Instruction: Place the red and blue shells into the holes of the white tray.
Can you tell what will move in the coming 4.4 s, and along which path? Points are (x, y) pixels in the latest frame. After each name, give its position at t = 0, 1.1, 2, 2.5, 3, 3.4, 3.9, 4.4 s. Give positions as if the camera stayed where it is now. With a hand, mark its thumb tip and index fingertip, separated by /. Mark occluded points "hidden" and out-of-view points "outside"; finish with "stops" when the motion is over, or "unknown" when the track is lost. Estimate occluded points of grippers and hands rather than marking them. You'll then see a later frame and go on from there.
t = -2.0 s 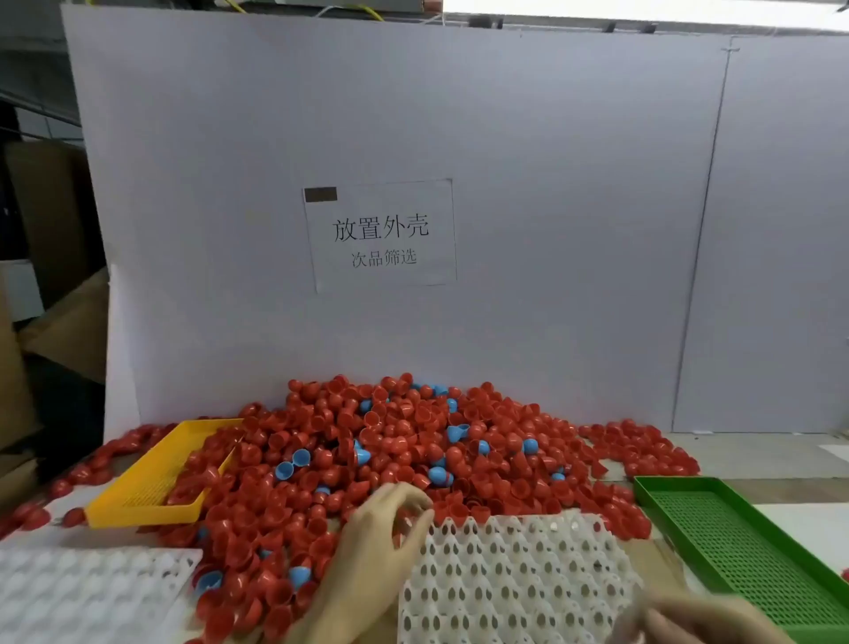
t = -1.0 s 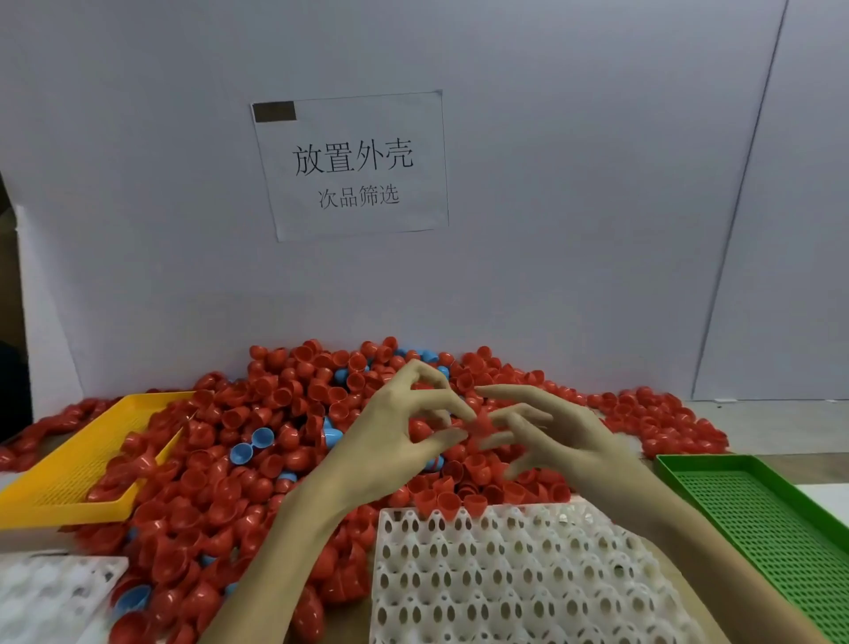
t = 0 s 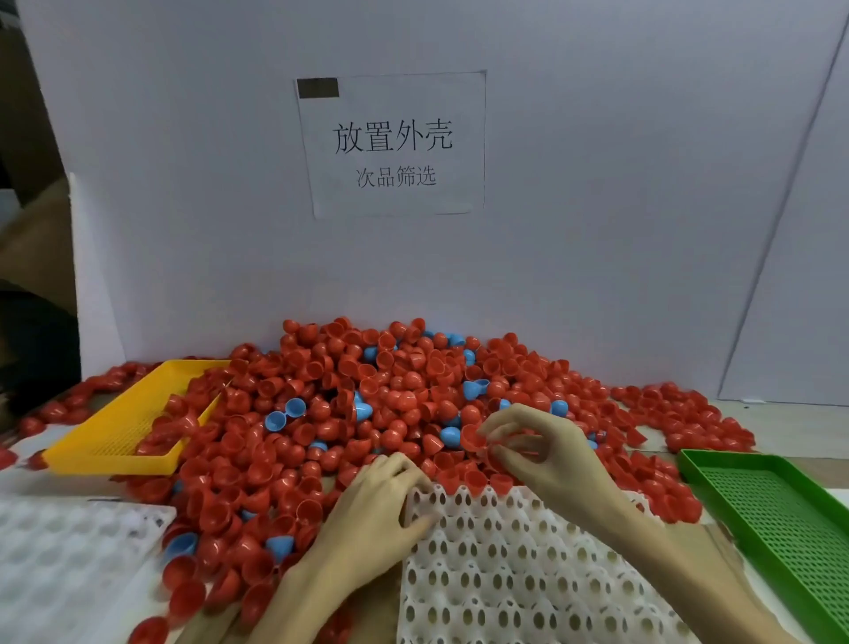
red hinged shell: hidden (470, 427) (522, 433) (518, 439) (488, 462) (481, 478) (483, 501) (437, 487)
left hand: (442, 507)/(440, 487) (432, 500)/(426, 474) (436, 549)/(425, 450) (514, 520)/(531, 468) (458, 451)/(484, 449) (468, 452)/(465, 442) (478, 498)/(486, 477) (428, 486)/(438, 470)
right hand: (497, 451)/(481, 437) (481, 440)/(463, 440) (534, 423)/(514, 430) (538, 439)/(507, 441) (524, 448)/(514, 455) (497, 495)/(489, 477) (485, 528)/(477, 500) (532, 479)/(506, 471)

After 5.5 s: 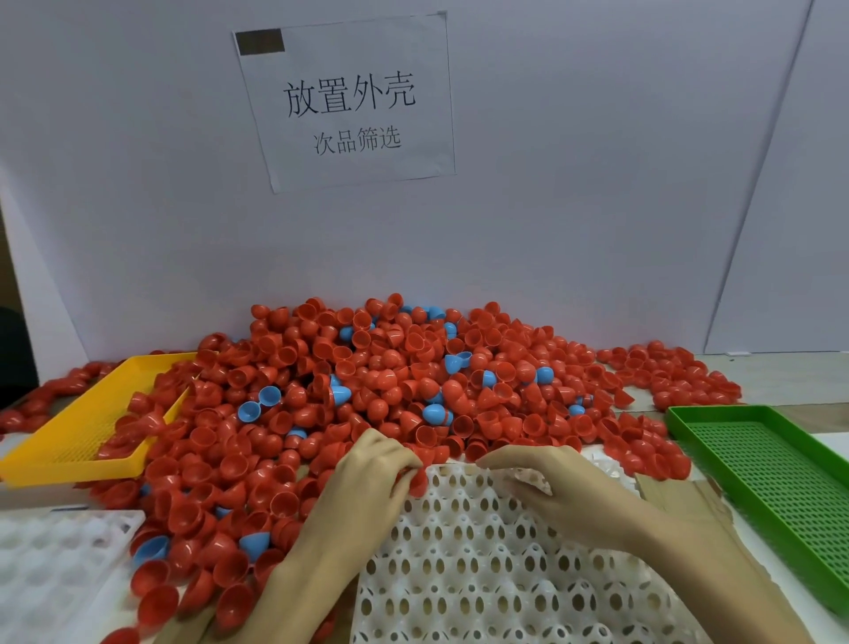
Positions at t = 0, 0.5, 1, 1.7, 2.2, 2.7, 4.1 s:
red hinged shell: hidden hidden (446, 444) (459, 437) (433, 448) (442, 471) hidden
left hand: (416, 469)/(428, 462) (429, 476)/(433, 466) (432, 448)/(426, 403) (447, 451)/(447, 442) (434, 453)/(433, 442) (436, 476)/(436, 454) (474, 468)/(473, 422)
right hand: (504, 470)/(475, 454) (433, 454)/(422, 437) (459, 457)/(456, 437) (506, 432)/(482, 415) (492, 460)/(475, 444) (531, 432)/(514, 434) (493, 457)/(488, 450)

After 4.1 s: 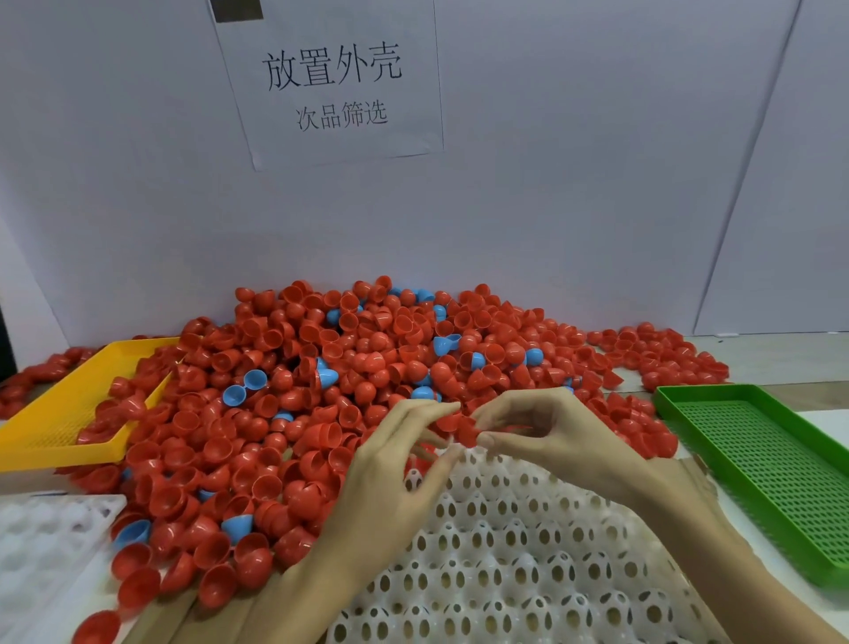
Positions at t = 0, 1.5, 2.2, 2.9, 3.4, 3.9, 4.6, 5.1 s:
red hinged shell: (456, 426) (460, 452) (467, 453) stops
red hinged shell: hidden hidden (442, 368) (467, 421) (509, 436) (513, 423) (525, 413) (495, 433)
blue hinged shell: (423, 393) (423, 393) (467, 422) (485, 455) (485, 443) (487, 442) (495, 439) (426, 396)
left hand: (460, 448)/(459, 402) (443, 420)/(447, 403) (444, 372)/(441, 344) (450, 426)/(446, 400) (506, 499)/(502, 492) (502, 490)/(509, 462) (506, 476)/(521, 440) (424, 418)/(435, 395)
right hand: (480, 437)/(475, 431) (529, 400)/(513, 403) (529, 393)/(514, 395) (493, 432)/(479, 416) (519, 412)/(505, 406) (529, 423)/(518, 405) (534, 411)/(528, 398) (512, 439)/(502, 433)

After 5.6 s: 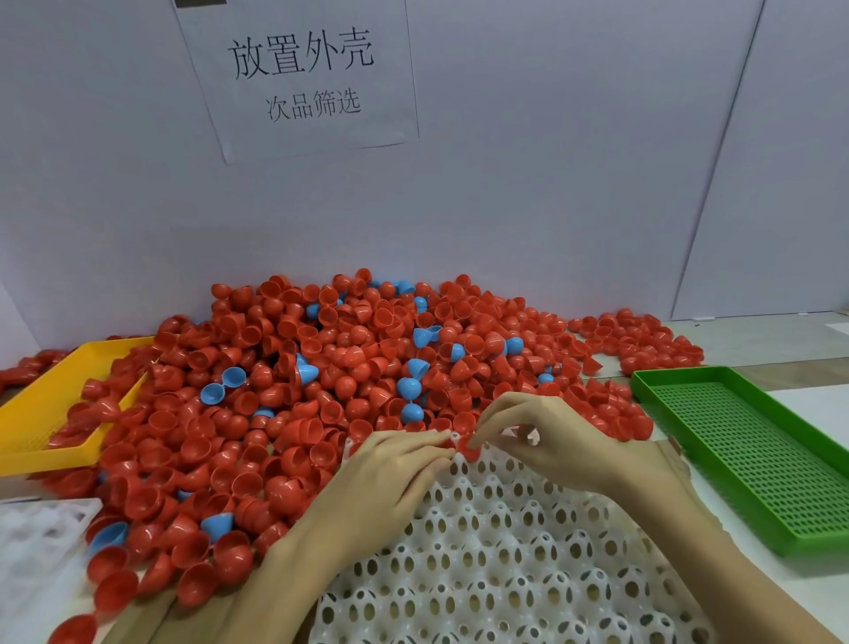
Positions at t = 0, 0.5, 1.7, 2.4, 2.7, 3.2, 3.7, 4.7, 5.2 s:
blue hinged shell: (411, 400) (417, 381) (475, 414) (493, 435) stops
blue hinged shell: (417, 370) (417, 370) (417, 370) (417, 370) (417, 370) (423, 405) (443, 401) (519, 432) (518, 431)
left hand: (443, 459)/(462, 443) (422, 381)/(428, 358) (453, 400)/(457, 384) (411, 430)/(413, 417) (412, 430)/(423, 406) (433, 397)/(416, 388) (436, 397)/(436, 368) (386, 447)/(413, 429) (422, 401)/(439, 384)
right hand: (492, 438)/(470, 444) (515, 410)/(487, 420) (491, 416)/(472, 407) (491, 435)/(483, 427) (501, 404)/(493, 408) (513, 390)/(501, 399) (491, 406)/(475, 381) (521, 420)/(515, 423) (521, 401)/(515, 411)

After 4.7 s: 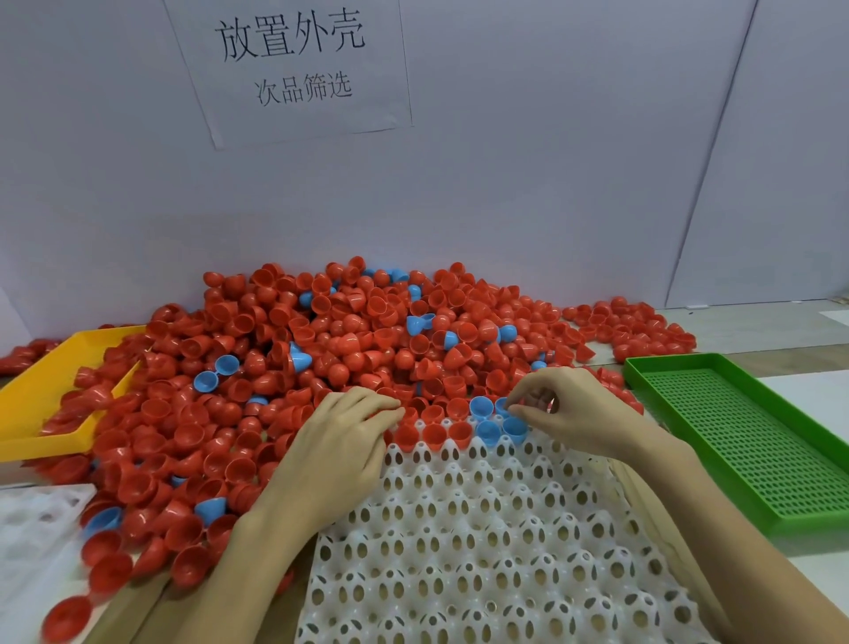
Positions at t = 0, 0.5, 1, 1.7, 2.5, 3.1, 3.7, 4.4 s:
red hinged shell: hidden hidden (449, 349) (449, 389) (535, 400) (543, 411) (538, 418) (538, 418)
red hinged shell: hidden hidden hidden hidden (384, 399) (394, 406) (413, 432) (446, 434)
left hand: (378, 432)/(405, 415) (414, 387)/(431, 370) (445, 373)/(445, 360) (459, 431)/(455, 416) (402, 399)/(389, 401) (417, 411)/(402, 416) (436, 437)/(426, 430) (473, 453)/(461, 418)
right hand: (513, 406)/(507, 408) (513, 387)/(507, 397) (505, 392)/(501, 402) (466, 422)/(457, 370) (543, 394)/(527, 397) (524, 376)/(539, 410) (516, 379)/(528, 418) (458, 424)/(455, 417)

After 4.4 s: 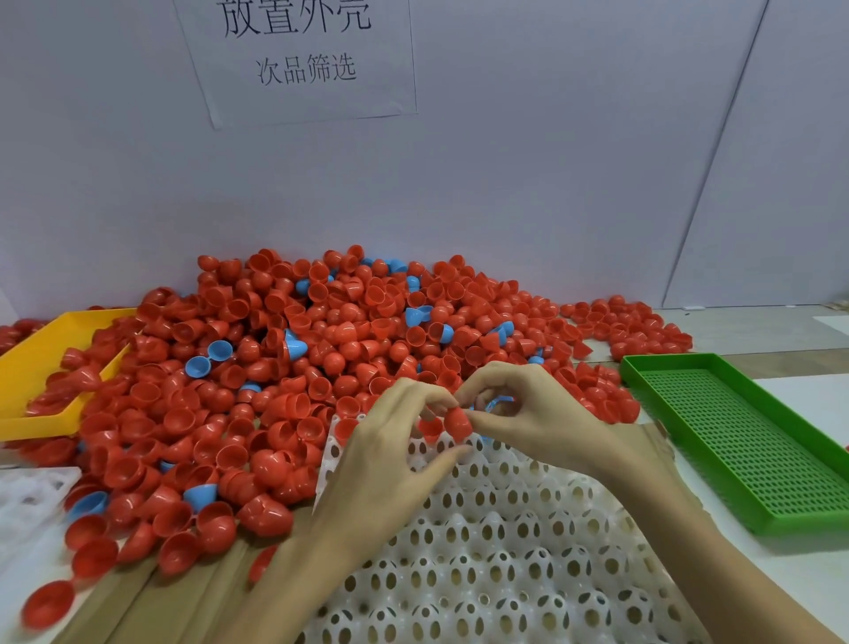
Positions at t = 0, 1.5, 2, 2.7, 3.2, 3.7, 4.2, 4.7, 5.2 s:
red hinged shell: (444, 425) (560, 409) stops
red hinged shell: hidden (315, 391) (300, 372) (314, 363) (355, 379) (344, 373) (378, 388) (350, 442) (335, 469)
left hand: (471, 445)/(460, 410) (321, 406)/(325, 367) (309, 382)/(300, 350) (318, 358)/(310, 345) (344, 370)/(345, 369) (332, 355)/(335, 366) (365, 424)/(350, 418) (304, 376)/(293, 377) (289, 358)/(277, 359)
right hand: (455, 416)/(453, 409) (546, 374)/(546, 387) (515, 370)/(508, 383) (434, 377)/(414, 341) (370, 387)/(360, 362) (371, 377)/(350, 358) (396, 405)/(377, 385) (382, 420)/(347, 436) (376, 413)/(333, 446)

